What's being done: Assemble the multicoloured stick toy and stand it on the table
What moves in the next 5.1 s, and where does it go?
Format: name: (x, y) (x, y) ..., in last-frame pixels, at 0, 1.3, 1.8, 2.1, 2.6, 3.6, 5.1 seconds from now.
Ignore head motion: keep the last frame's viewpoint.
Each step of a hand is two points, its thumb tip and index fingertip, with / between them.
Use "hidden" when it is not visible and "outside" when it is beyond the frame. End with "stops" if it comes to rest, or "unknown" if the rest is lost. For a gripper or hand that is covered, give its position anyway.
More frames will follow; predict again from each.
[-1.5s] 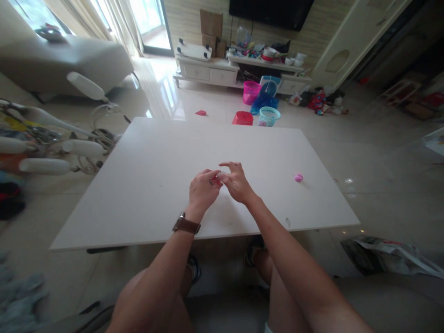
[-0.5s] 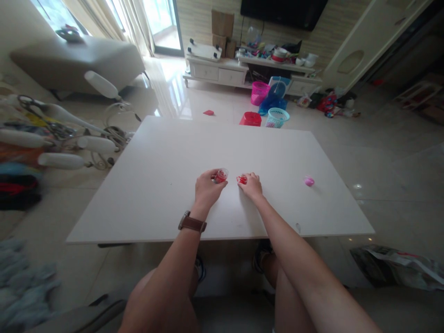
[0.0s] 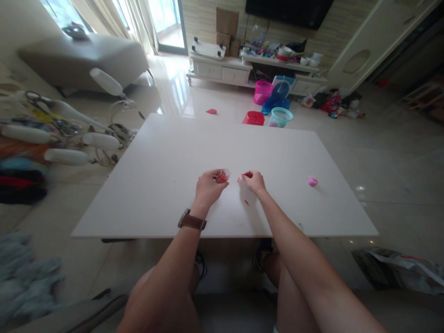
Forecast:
bunch of small red sticks: (246, 176) (228, 182) (225, 180) hidden hidden hidden hidden
right hand: (243, 176)/(243, 177) (230, 181)/(226, 181) (230, 179)/(229, 178) (234, 176)/(230, 176) (229, 179)/(224, 181) (228, 179)/(225, 188) (242, 188)/(235, 184)

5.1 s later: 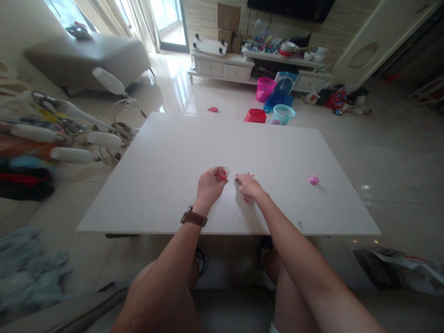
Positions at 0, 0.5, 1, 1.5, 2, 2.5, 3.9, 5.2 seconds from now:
clear bottle of multicoloured sticks: (221, 175) (221, 176) (222, 176) (222, 177) (224, 177) (224, 178) (225, 175) (238, 179)
left hand: (225, 180)/(226, 171) (227, 181)/(227, 172) (227, 181)/(227, 172) (228, 182)/(228, 173) (228, 183)/(229, 174) (229, 184)/(229, 174) (229, 181)/(231, 171) (243, 184)/(242, 179)
right hand: (242, 186)/(235, 182) (244, 183)/(240, 184) (246, 201)/(243, 196) (254, 180)/(250, 177) (252, 180)/(251, 180) (249, 177)/(247, 179) (235, 171)/(231, 172) (302, 185)/(306, 179)

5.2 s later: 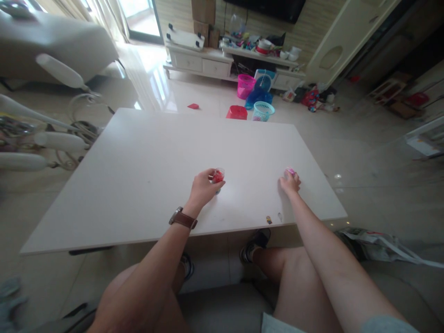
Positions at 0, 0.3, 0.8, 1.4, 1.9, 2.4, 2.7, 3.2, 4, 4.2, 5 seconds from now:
clear bottle of multicoloured sticks: (218, 177) (221, 185) (229, 195) (228, 191) stops
pink bottle cap: (291, 172) (279, 163) (255, 172) (231, 162) (232, 169) (235, 165) stops
left hand: (223, 182)/(222, 176) (229, 179)/(224, 178) (232, 178)/(238, 178) (226, 172)/(235, 181) (227, 176)/(235, 186) (228, 173)/(237, 180) stops
right hand: (281, 178)/(285, 172) (276, 164)/(275, 159) (253, 167)/(257, 160) (233, 165)/(235, 160) (237, 165)/(234, 163) (237, 164)/(236, 162) (238, 164)/(237, 161) (236, 165)/(237, 162) (237, 165)/(237, 160) (236, 165)/(237, 161) (243, 164)/(239, 160)

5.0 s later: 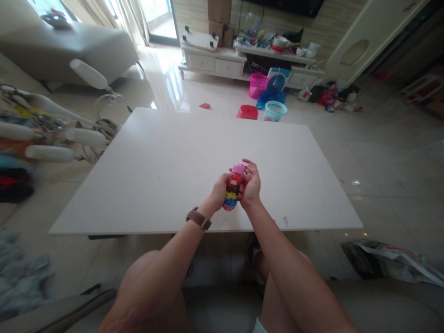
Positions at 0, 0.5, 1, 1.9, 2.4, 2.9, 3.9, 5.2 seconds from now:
clear bottle of multicoloured sticks: (232, 191) (232, 191) (233, 191) (233, 190) (233, 191) (233, 191) (232, 189) (222, 171)
pink bottle cap: (239, 169) (238, 169) (238, 169) (238, 170) (237, 170) (238, 171) (235, 170) (216, 152)
left hand: (234, 174)/(242, 184) (234, 172)/(244, 184) (235, 169)/(243, 183) (233, 169)/(239, 185) (232, 168)/(241, 184) (233, 167)/(240, 185) (232, 165)/(242, 177) (218, 157)/(221, 163)
right hand: (248, 165)/(245, 161) (249, 165)/(245, 162) (247, 165)/(245, 163) (246, 168)/(244, 163) (247, 168)/(246, 163) (244, 168)/(242, 162) (239, 167)/(243, 165) (223, 178)/(227, 171)

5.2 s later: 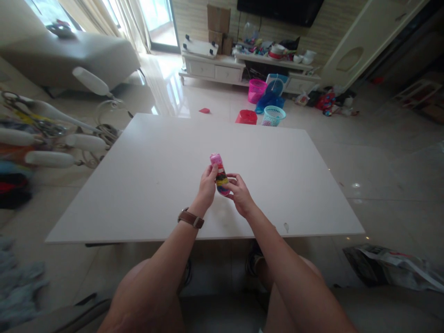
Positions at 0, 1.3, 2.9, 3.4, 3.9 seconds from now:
clear bottle of multicoloured sticks: (221, 178) (238, 180) (234, 188) stops
pink bottle cap: (216, 159) (240, 172) (237, 178) stops
left hand: (217, 163)/(220, 168) (232, 201)/(227, 191) (159, 281)/(158, 272) (131, 296)/(132, 282) (123, 292)/(128, 290)
right hand: (223, 184)/(227, 177) (236, 176)/(239, 169) (315, 259)/(308, 257) (311, 248)/(303, 246) (328, 264)/(321, 264)

